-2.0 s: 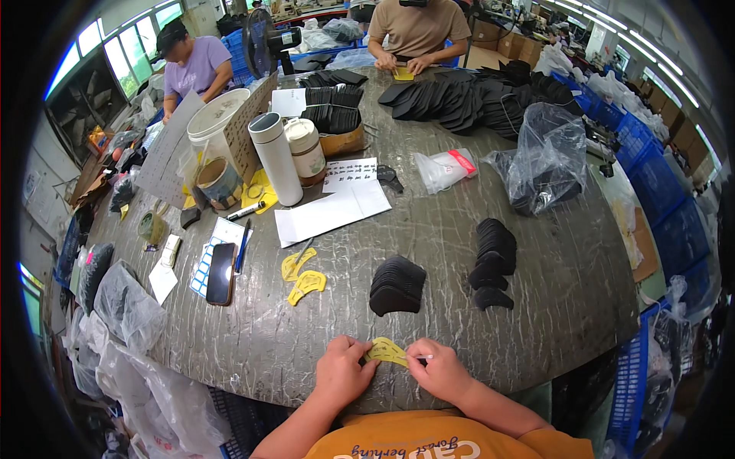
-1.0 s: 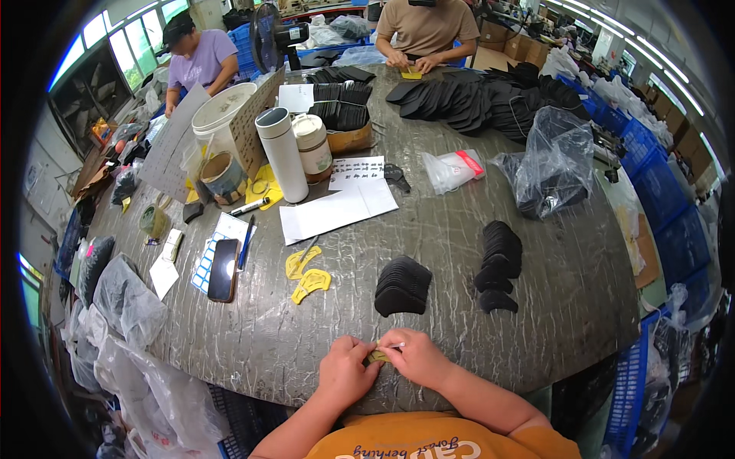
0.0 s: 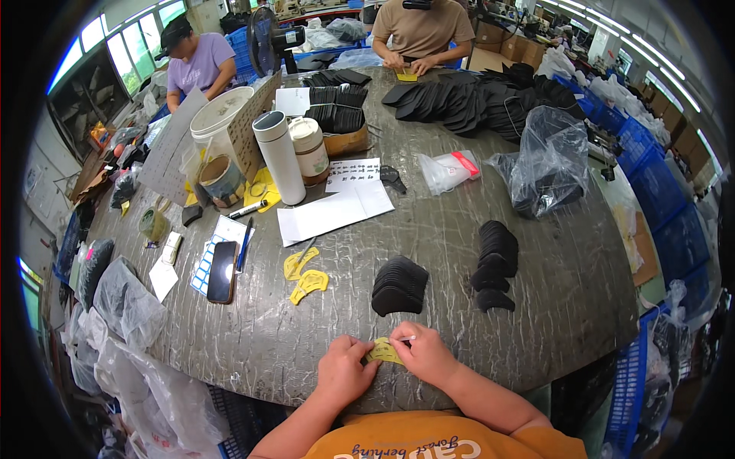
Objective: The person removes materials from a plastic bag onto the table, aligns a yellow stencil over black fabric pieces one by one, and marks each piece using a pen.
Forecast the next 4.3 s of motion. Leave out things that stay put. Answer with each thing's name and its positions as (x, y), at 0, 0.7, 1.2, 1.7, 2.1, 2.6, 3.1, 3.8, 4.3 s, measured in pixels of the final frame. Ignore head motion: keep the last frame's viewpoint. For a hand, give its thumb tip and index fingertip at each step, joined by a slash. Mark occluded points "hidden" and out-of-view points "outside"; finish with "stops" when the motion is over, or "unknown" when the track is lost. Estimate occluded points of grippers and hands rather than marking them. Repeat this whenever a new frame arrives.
yellow curved stencil: (384, 351) (388, 352) (390, 351) (387, 377) (382, 364) (355, 339) (383, 357) (385, 357) (376, 355)
thin silver marking pen: (407, 339) (425, 353) (433, 362) (398, 345) (446, 310) (407, 329) (408, 370) (400, 363) (395, 357)
black fabric piece: hidden hidden hidden (388, 352) (491, 299) stops
black fabric piece: (396, 301) (396, 301) (396, 301) (396, 301) (396, 301) (390, 327) hidden hidden hidden
left hand: (379, 363)/(372, 348) (378, 362)/(370, 348) (378, 362)/(370, 348) (371, 379)/(364, 377) (363, 372)/(357, 367) (339, 349)/(331, 340) (373, 370)/(365, 354) stops
right hand: (395, 341)/(400, 339) (412, 355)/(416, 354) (420, 365)/(424, 363) (404, 366)/(408, 347) (444, 326)/(451, 308) (410, 342)/(417, 333) (399, 374)/(405, 364) (403, 372)/(407, 361) (385, 360)/(390, 354)

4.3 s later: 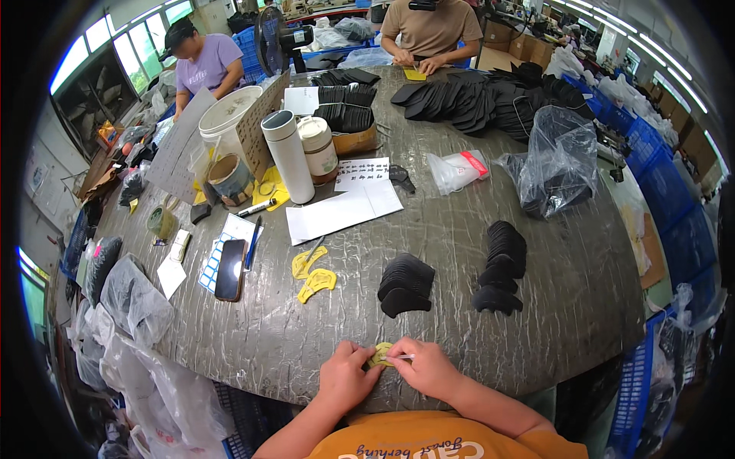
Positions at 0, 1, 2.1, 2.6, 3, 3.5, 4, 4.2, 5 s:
thin silver marking pen: (401, 357) (410, 357) (426, 361) (391, 355) (392, 348) (400, 344) (409, 342) (416, 348) (432, 369)
right hand: (391, 360)/(396, 354) (401, 360)/(405, 356) (415, 362)/(421, 361) (383, 361)/(387, 354) (382, 354)/(386, 350) (388, 348)/(393, 345) (398, 345)/(404, 344) (405, 348)/(410, 347) (422, 368)/(427, 367)

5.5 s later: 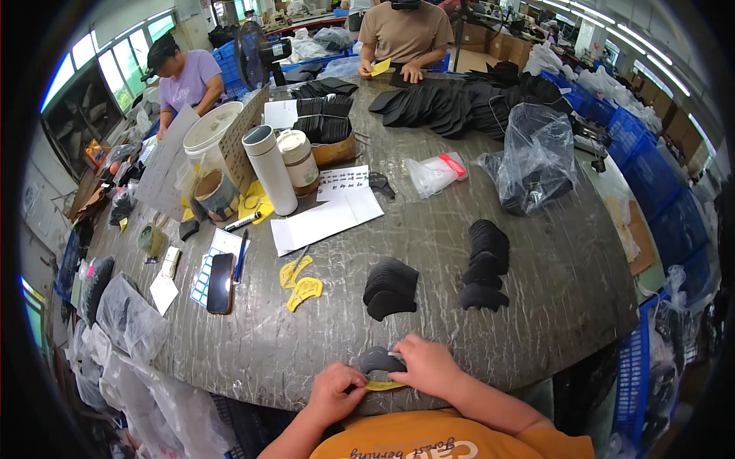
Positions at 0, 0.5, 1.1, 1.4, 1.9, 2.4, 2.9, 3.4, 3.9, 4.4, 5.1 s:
yellow curved stencil: (382, 386) (379, 380) (344, 351) (374, 358) (379, 357) (382, 358) (372, 355) stops
thin silver marking pen: (393, 353) (483, 305) (395, 330) (399, 332) (408, 336) (417, 341) (389, 359) (400, 355) (407, 356) (406, 357) (399, 356)
black fabric piece: (380, 360) (474, 302) stops
black fabric piece: (390, 304) (390, 304) (380, 323) (394, 363) hidden hidden hidden hidden hidden hidden hidden
left hand: (369, 388)/(361, 385) (360, 387)/(353, 383) (331, 361)/(324, 354) (356, 362)/(351, 351) (371, 370)/(362, 352) stops
right hand: (397, 367)/(401, 352) (471, 324)/(480, 303) (401, 338)/(407, 331) (394, 374)/(396, 358) (396, 375)/(398, 361) (398, 351)/(403, 346) (377, 364)/(380, 359) (389, 359)/(395, 357) (395, 359)/(402, 358) (395, 361)/(401, 360) (386, 361)/(392, 357)

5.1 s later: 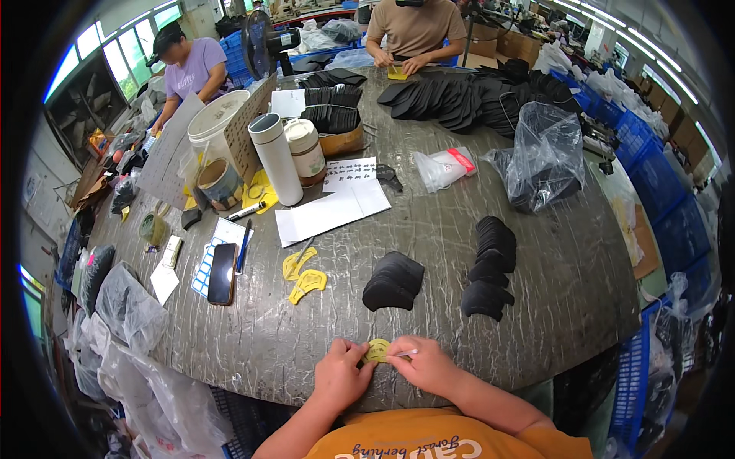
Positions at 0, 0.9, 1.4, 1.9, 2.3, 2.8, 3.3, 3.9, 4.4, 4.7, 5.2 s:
yellow curved stencil: (378, 351) (377, 354) (380, 352) (385, 353) (386, 351) (387, 352) (383, 362) (375, 369) (352, 354) (357, 346) (379, 354)
thin silver marking pen: (404, 352) (389, 341) (399, 334) (411, 342) (413, 346) (428, 357) (413, 342) (406, 320) (401, 303) (396, 356) hidden
black fabric piece: hidden hidden hidden hidden hidden hidden (386, 349) (483, 301) stops
black fabric piece: (387, 295) (387, 295) (387, 295) (387, 295) (387, 295) (387, 295) (387, 295) (387, 295) (385, 297) (383, 352) hidden
left hand: (374, 364)/(367, 348) (377, 364)/(369, 348) (376, 364)/(368, 348) (375, 364)/(368, 347) (376, 364)/(368, 347) (375, 364)/(367, 348) (372, 370)/(363, 361) (358, 376)/(351, 372) (336, 361)/(328, 352) (336, 351)/(330, 342) (370, 367)/(361, 350)
right hand: (390, 357)/(397, 353) (378, 347)/(381, 344) (387, 339)/(392, 338) (398, 346)/(403, 344) (401, 348)/(406, 348) (415, 359)/(421, 359) (414, 347)/(414, 338) (481, 323)/(492, 302) (406, 313)/(412, 306) (401, 366)/(405, 351) (396, 371)/(401, 360)

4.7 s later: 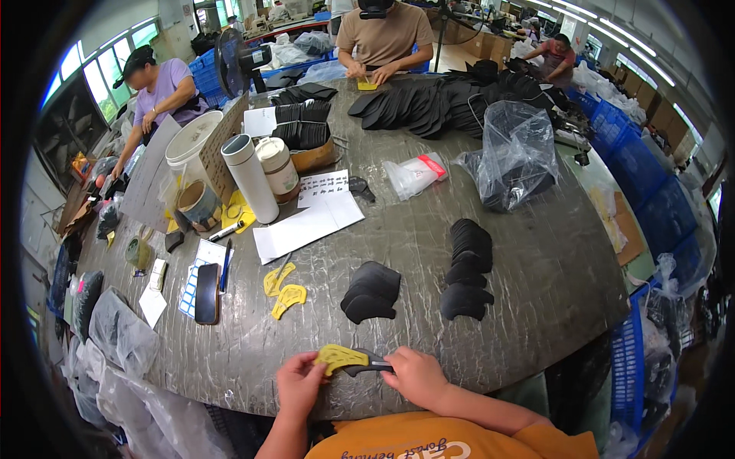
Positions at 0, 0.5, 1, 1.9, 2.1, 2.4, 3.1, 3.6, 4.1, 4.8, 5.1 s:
yellow curved stencil: (341, 357) (363, 363) (363, 363) (354, 362) (357, 362) (358, 362) (360, 361) (354, 362) (348, 363) (356, 364) (361, 361)
thin silver marking pen: (380, 364) hidden hidden (370, 362) (377, 358) (383, 358) (389, 362) (393, 363) (361, 362) (365, 352) (376, 343)
left hand: (321, 364)/(315, 355) (356, 377)/(345, 360) stops
right hand: (387, 373)/(389, 359) (382, 378)/(386, 368) (382, 379)/(385, 368) (360, 368)/(363, 363) (367, 365)/(370, 361) (371, 364)/(375, 361) (378, 366)/(382, 364) (383, 365)/(389, 364) (355, 370)/(357, 363) (357, 356)/(361, 354) (365, 348)/(368, 347)

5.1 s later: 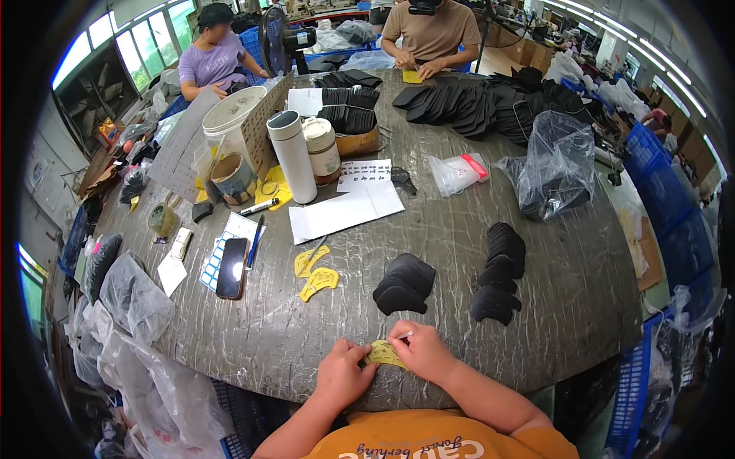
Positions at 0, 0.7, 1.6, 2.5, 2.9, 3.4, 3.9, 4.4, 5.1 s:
yellow curved stencil: (384, 352) (387, 353) (384, 364) (365, 363) (377, 352) (387, 354) (391, 355) (389, 354) (383, 352)
thin silver marking pen: (403, 335) (413, 347) (415, 345) (407, 305) (400, 358) (411, 349) (422, 340) (419, 344) (406, 351)
black fabric piece: (401, 299) (401, 299) (401, 299) (397, 300) (397, 355) hidden hidden hidden hidden
left hand: (377, 366)/(369, 350) (377, 365)/(369, 349) (374, 372)/(365, 363) (349, 370)/(341, 359) (354, 355)/(350, 344) (378, 367)/(370, 348) stops
right hand: (391, 339)/(395, 338) (403, 350)/(407, 349) (418, 347)/(420, 337) (411, 316)/(419, 307) (401, 372)/(407, 359) (402, 372)/(409, 362) (411, 348)/(418, 343) (404, 350)/(406, 347) (396, 355)/(398, 353)

